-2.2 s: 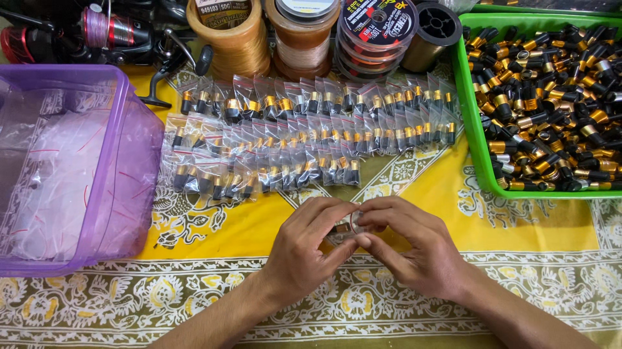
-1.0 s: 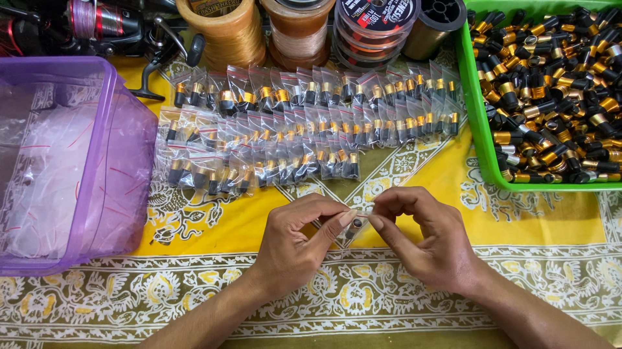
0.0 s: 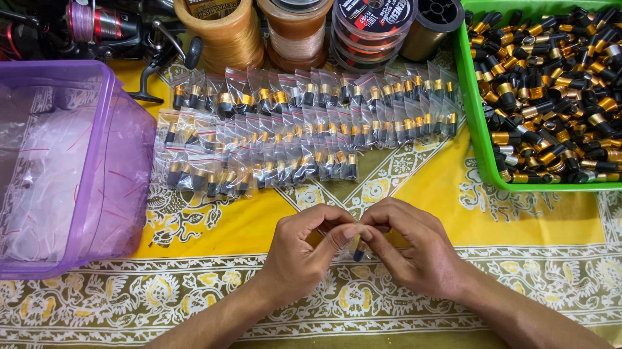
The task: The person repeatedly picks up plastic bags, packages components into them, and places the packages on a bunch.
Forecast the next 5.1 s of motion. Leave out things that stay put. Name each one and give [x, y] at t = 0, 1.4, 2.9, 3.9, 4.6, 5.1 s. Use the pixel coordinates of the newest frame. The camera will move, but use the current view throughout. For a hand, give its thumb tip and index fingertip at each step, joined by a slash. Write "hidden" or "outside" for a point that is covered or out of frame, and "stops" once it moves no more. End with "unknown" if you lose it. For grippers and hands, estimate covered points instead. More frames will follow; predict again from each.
small zip bag containing a black and gold cap: [358, 244] [349, 221] [358, 161] stops
left hand: [358, 230]/[359, 228] [345, 216]/[348, 215] [365, 149]/[357, 129] [330, 248]/[305, 264] [40, 222]/[53, 183] [77, 234]/[81, 187]
right hand: [363, 233]/[363, 229] [376, 217]/[394, 226] [359, 228]/[376, 240] [356, 233]/[362, 230] stops

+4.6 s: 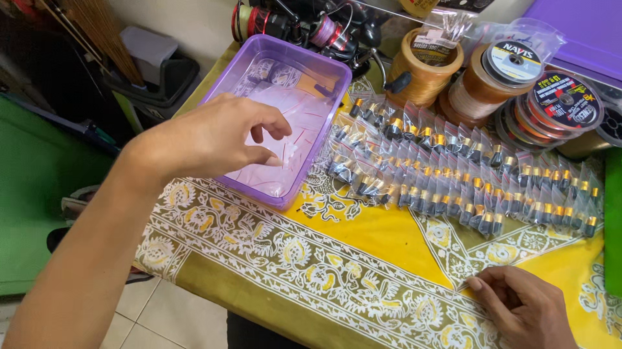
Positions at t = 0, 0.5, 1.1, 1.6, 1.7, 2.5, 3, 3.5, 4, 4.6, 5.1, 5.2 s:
small clear zip bag: hidden hidden [345, 131] [489, 261] [486, 267] [513, 279] [508, 287] [506, 279] [491, 279] stops
left hand: [277, 163]/[286, 138] [276, 181]/[288, 147] [350, 152]/[351, 114] [497, 274]/[503, 245] [508, 281]/[510, 243] [515, 286]/[504, 262] [511, 305]/[517, 278] [502, 293]/[517, 273] [487, 295]/[503, 269] stops
right hand: [471, 283]/[476, 288] [472, 282]/[477, 287] [471, 283]/[475, 286] [480, 287]/[483, 274] [503, 286]/[518, 266] [537, 297]/[532, 272] outside outside outside outside outside outside

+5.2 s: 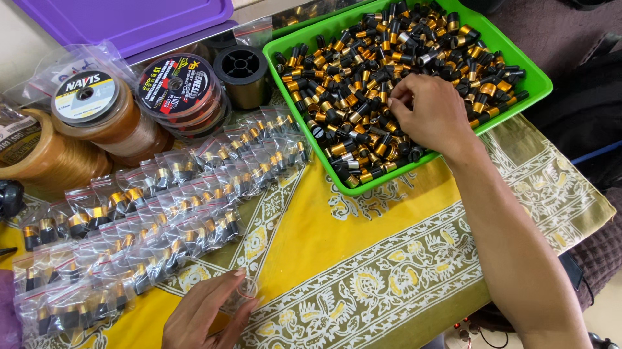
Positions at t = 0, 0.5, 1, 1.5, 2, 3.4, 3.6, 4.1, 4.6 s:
small clear zip bag: [243, 289] [242, 290] [240, 293] [232, 284] [228, 279] [248, 279] [248, 280] [248, 286] [242, 300]
black and gold cap: hidden hidden [395, 85] [260, 230] [220, 288] [249, 285] [249, 286] [247, 295] [245, 305]
left hand: [254, 301]/[241, 271] [254, 300]/[241, 271] [253, 302]/[237, 273] [240, 300]/[205, 268] [231, 301]/[208, 266] [222, 292]/[230, 290] [222, 295]/[229, 294] [222, 299]/[230, 290] [213, 299]/[221, 299]
right hand: [391, 103]/[394, 103] [383, 104]/[388, 99] [390, 88]/[397, 79] [265, 246]/[250, 234] [224, 287]/[214, 270] [247, 280]/[240, 262] [246, 283]/[242, 265] [236, 292]/[240, 286] [237, 293]/[245, 290]

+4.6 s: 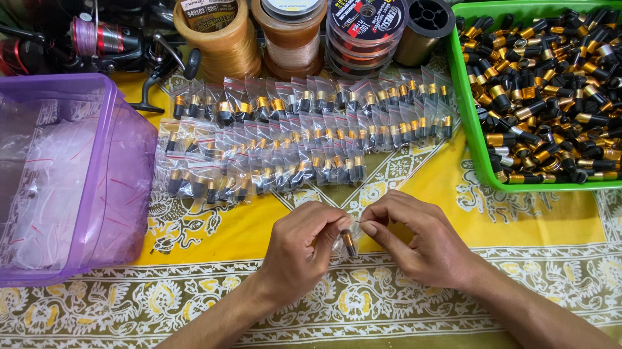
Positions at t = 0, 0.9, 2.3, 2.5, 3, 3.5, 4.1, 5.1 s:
small clear zip bag: [347, 238] [340, 202] [367, 163] [364, 163] [370, 163] stops
black and gold cap: [349, 243] [343, 212] [368, 163] [365, 163] [371, 164] stops
left hand: [348, 223]/[347, 227] [338, 208]/[335, 179] [380, 175]/[367, 145] [375, 176]/[367, 146] unknown
right hand: [364, 228]/[365, 229] [360, 221]/[385, 233] [354, 240]/[368, 243] [354, 240]/[367, 243] [357, 245]/[371, 238] [348, 246]/[370, 249] [357, 239]/[367, 244] [363, 229]/[374, 238]

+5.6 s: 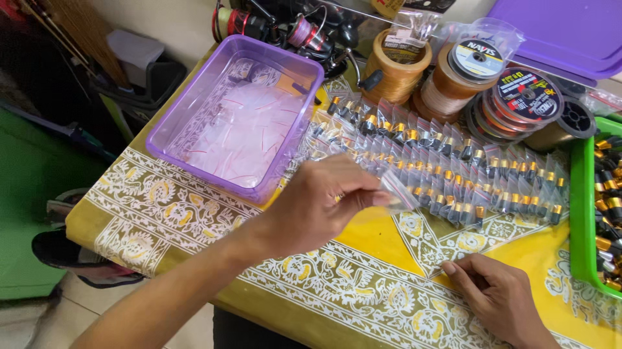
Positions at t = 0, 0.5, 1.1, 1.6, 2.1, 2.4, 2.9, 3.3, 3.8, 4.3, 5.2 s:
small clear zip bag: [397, 191] [459, 254] [457, 266] [461, 261] [463, 272] [461, 259] [459, 266] [460, 266] [462, 266] [460, 264] [458, 257]
left hand: [388, 199]/[376, 204] [456, 260]/[456, 251] [461, 269]/[452, 264] [457, 263]/[451, 259] [460, 276]/[451, 275] [455, 261]/[453, 254] [458, 263]/[453, 262] [459, 262]/[455, 262] [457, 258]/[452, 259] [459, 262]/[452, 261] [459, 258]/[461, 245]
right hand: [447, 269]/[449, 278] [475, 263]/[464, 247] [464, 264]/[464, 267] [492, 266]/[479, 249] [484, 269]/[468, 277] [480, 272]/[479, 255] [474, 271]/[478, 270] [476, 271]/[479, 272] [478, 274]/[480, 273] [464, 276]/[472, 267] [472, 269]/[474, 263]

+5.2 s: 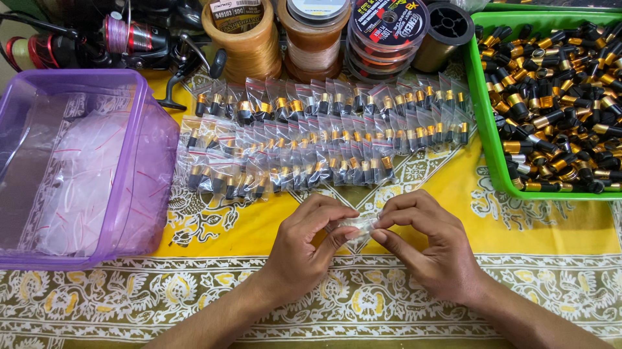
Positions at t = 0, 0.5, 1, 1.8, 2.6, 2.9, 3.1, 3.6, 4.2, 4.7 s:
small clear zip bag: [358, 229] [360, 237] [361, 232] [375, 231] [421, 227] [421, 226] [423, 227] [376, 213] [345, 220] [347, 221]
black and gold cap: hidden hidden hidden hidden hidden hidden hidden [619, 104] [371, 205] [347, 217]
left hand: [355, 231]/[357, 214] [372, 247]/[367, 211] [370, 243]/[364, 202] [390, 237]/[378, 204] [439, 239]/[426, 206] [436, 236]/[423, 205] [435, 237]/[425, 204] [391, 230]/[381, 192] [365, 234]/[354, 192] [361, 234]/[351, 196]
right hand: [375, 234]/[376, 227] [368, 244]/[371, 236] [365, 253]/[361, 223] [389, 244]/[385, 213] [621, 136]/[597, 119] [608, 141]/[588, 122] [606, 140]/[591, 122] [608, 118]/[615, 93] [380, 213]/[379, 196] [361, 236]/[357, 221]

